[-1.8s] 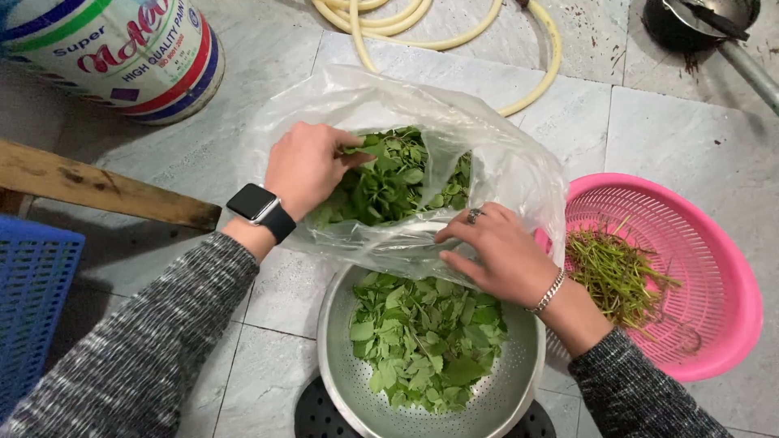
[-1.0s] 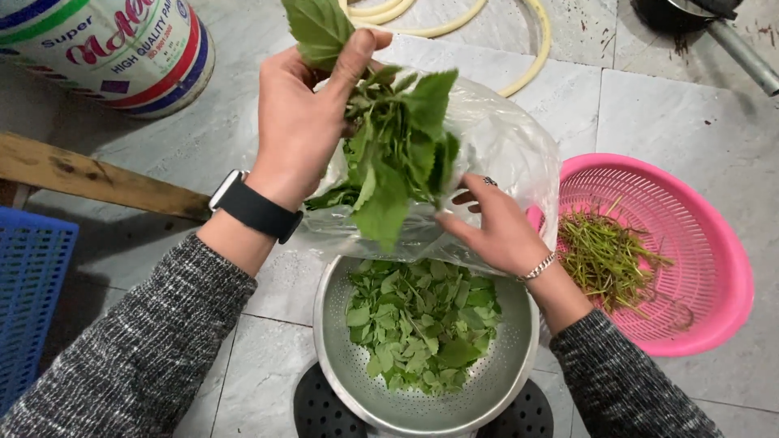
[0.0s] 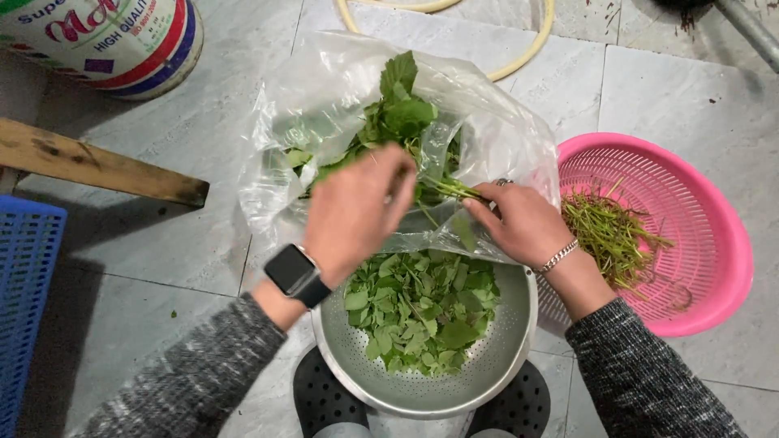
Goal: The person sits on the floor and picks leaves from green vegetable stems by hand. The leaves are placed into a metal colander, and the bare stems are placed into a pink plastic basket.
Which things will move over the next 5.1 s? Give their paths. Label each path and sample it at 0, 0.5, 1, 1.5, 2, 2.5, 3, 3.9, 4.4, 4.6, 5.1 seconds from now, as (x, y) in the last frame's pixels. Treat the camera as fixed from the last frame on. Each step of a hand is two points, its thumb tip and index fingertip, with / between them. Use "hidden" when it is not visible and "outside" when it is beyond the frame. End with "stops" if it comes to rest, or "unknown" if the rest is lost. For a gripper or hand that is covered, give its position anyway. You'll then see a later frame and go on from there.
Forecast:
leafy green stem: hidden hidden (419, 201) (472, 228) (494, 284) (483, 296) (474, 300) (476, 305) (476, 306) (476, 308) (467, 316)
left hand: (406, 181)/(406, 172) (429, 211)/(415, 219) (427, 219)/(419, 215) (474, 287)/(461, 271) (474, 321)/(481, 281) (472, 322)/(472, 301) (473, 322)/(466, 313) (459, 317)/(461, 323) (456, 317)/(459, 316) (457, 319)/(458, 316) (446, 314)/(443, 309)
right hand: (466, 209)/(465, 207) (469, 212)/(469, 192) (454, 243)/(445, 225) (469, 270)/(458, 259) (494, 340)/(494, 331) (487, 342)/(485, 334) (481, 344)/(477, 336) (485, 340)/(482, 336) (486, 339)/(482, 336) (484, 342)/(480, 340) (475, 346)/(473, 347)

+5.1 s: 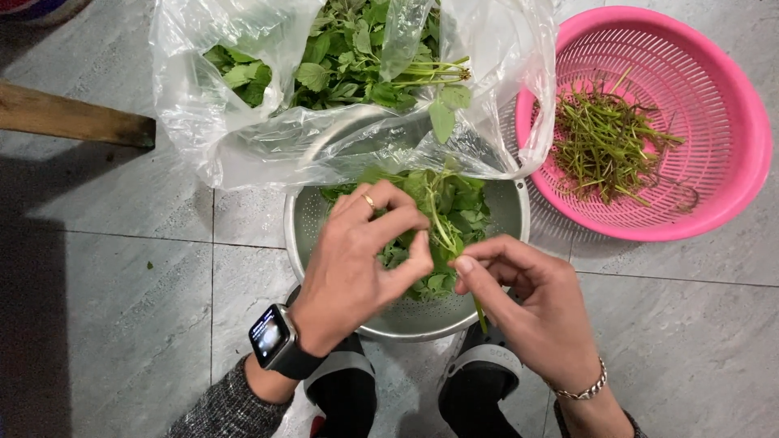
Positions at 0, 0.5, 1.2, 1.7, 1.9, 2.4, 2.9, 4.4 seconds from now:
leafy green stem: (447, 237) (455, 227) (441, 232) (441, 231) (440, 231) (438, 234) (445, 231) (466, 243)
left hand: (423, 237)/(420, 232) (427, 240)/(437, 220) (437, 246)/(437, 244) (433, 246)/(435, 245) (433, 249)/(433, 246) (432, 246)/(434, 249) (421, 231)/(440, 227) (446, 257)/(441, 233)
right hand: (457, 269)/(455, 271) (470, 253)/(456, 266) (451, 269)/(451, 265) (451, 263)/(456, 274) (450, 266)/(457, 278) (446, 266)/(456, 285) (452, 268)/(456, 265) (455, 267)/(456, 250)

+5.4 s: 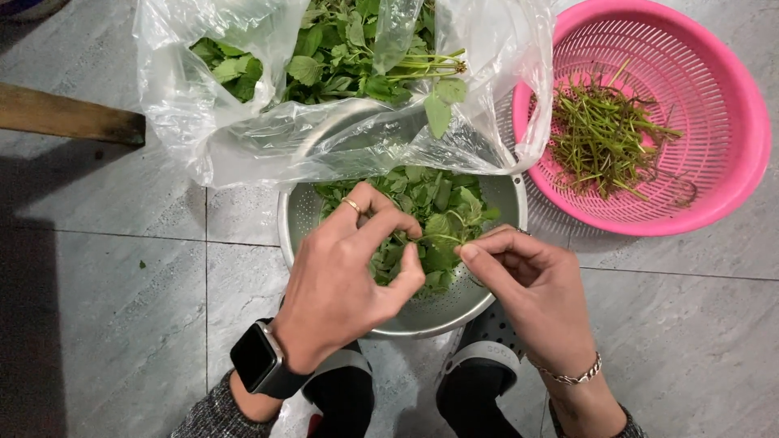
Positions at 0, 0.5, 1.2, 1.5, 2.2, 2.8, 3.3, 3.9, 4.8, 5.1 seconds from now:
leafy green stem: (460, 241) (457, 242) (461, 251) (462, 256) (463, 257) (464, 254) (463, 249) (455, 244) (445, 259) (445, 259)
left hand: (415, 246)/(412, 233) (421, 245)/(415, 233) (415, 253)/(417, 253) (429, 255)/(436, 230) (443, 274)/(440, 267) (430, 262)/(432, 263) (422, 253)/(420, 266) (404, 236)/(405, 210) (427, 252)/(426, 242) (433, 249)/(433, 244)
right hand: (464, 253)/(462, 257) (461, 254)/(459, 259) (460, 253)/(454, 262) (465, 247)/(454, 261) (469, 244)/(457, 255) (467, 245)/(455, 254) (460, 256)/(465, 256) (460, 256)/(456, 236) (446, 270)/(443, 255) (447, 268)/(446, 257)

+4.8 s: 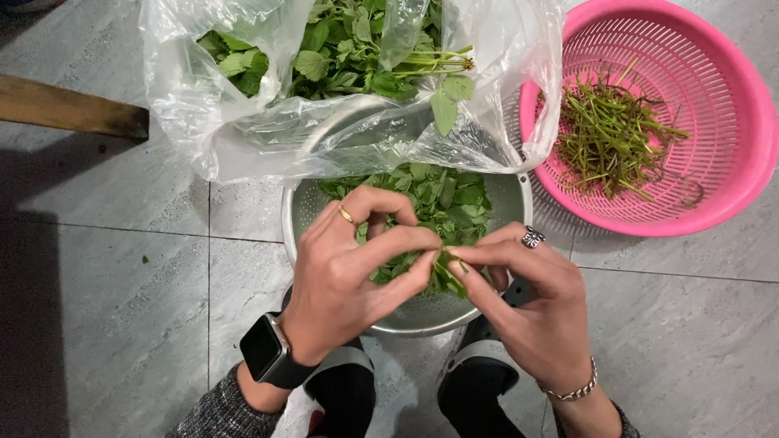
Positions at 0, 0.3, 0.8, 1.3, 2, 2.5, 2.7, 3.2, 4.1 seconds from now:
leafy green stem: (450, 258) (451, 258) (452, 258) (457, 252) (454, 248) (447, 249) (468, 248) (463, 258) (523, 249)
left hand: (433, 250)/(432, 240) (439, 248)/(440, 243) (440, 256)/(441, 245) (433, 244)/(431, 240) (433, 259)/(431, 246) (419, 242)/(419, 234) (414, 239)/(419, 224) (433, 248)/(435, 235) (394, 214)/(404, 192)
right hand: (451, 269)/(448, 254) (452, 268)/(452, 256) (458, 269)/(463, 255) (469, 263)/(475, 245) (467, 259)/(471, 241) (457, 262)/(458, 244) (474, 255)/(472, 240) (468, 263)/(462, 257) (560, 213)/(555, 202)

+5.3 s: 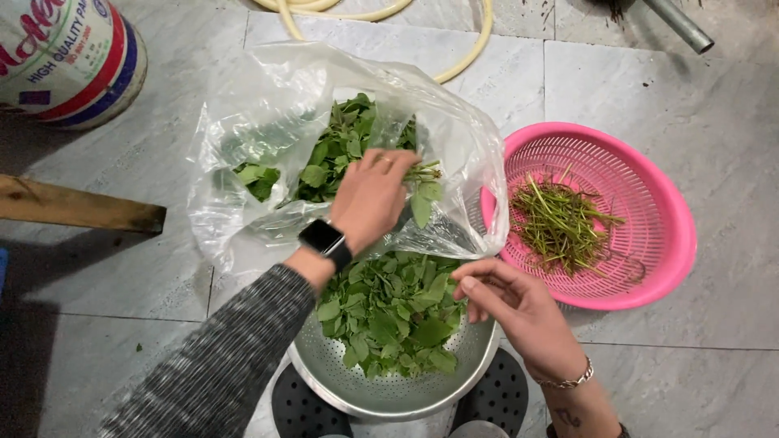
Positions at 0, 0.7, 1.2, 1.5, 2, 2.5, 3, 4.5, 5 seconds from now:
small green sprig: hidden hidden (343, 200) (334, 202) (426, 259) (430, 277) (430, 291) hidden hidden
left hand: (406, 189)/(419, 158) (365, 208)/(373, 193) (338, 210)/(342, 198) (321, 222)/(340, 195) (427, 263)/(431, 252) (426, 289)/(428, 286) (431, 297)/(434, 291) (364, 191)/(369, 183) (322, 148)/(327, 138)
right hand: (465, 293)/(451, 279) (447, 236)/(443, 219) (420, 191)/(429, 183) (427, 199)/(431, 199) (447, 277)/(438, 260) (443, 280)/(438, 270) (440, 282)/(433, 275) (413, 182)/(412, 171) (450, 165)/(445, 154)

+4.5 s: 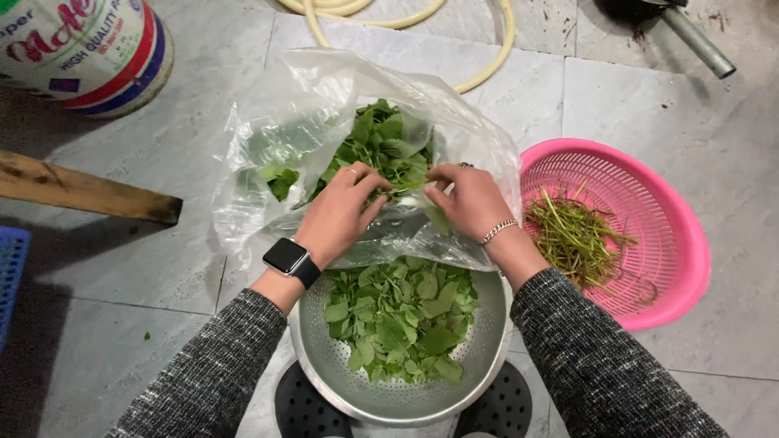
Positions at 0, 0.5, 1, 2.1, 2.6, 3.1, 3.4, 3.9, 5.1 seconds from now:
leafy green stem: (408, 174) (410, 164) (434, 199) (418, 234) (403, 244) stops
left hand: (379, 197)/(384, 190) (343, 153)/(348, 143) (378, 244)/(384, 225) (413, 303)/(408, 296) (403, 308)/(402, 306) (397, 308)/(401, 306) (390, 304)/(397, 299) (398, 311)/(402, 306) (394, 316)/(395, 321)
right hand: (427, 191)/(427, 180) (468, 178)/(463, 166) (474, 262)/(458, 252) (439, 311)/(446, 299) (430, 316)/(433, 290) (415, 306)/(413, 304) (420, 307)/(419, 306) (416, 312)/(416, 295) (434, 313)/(443, 301)

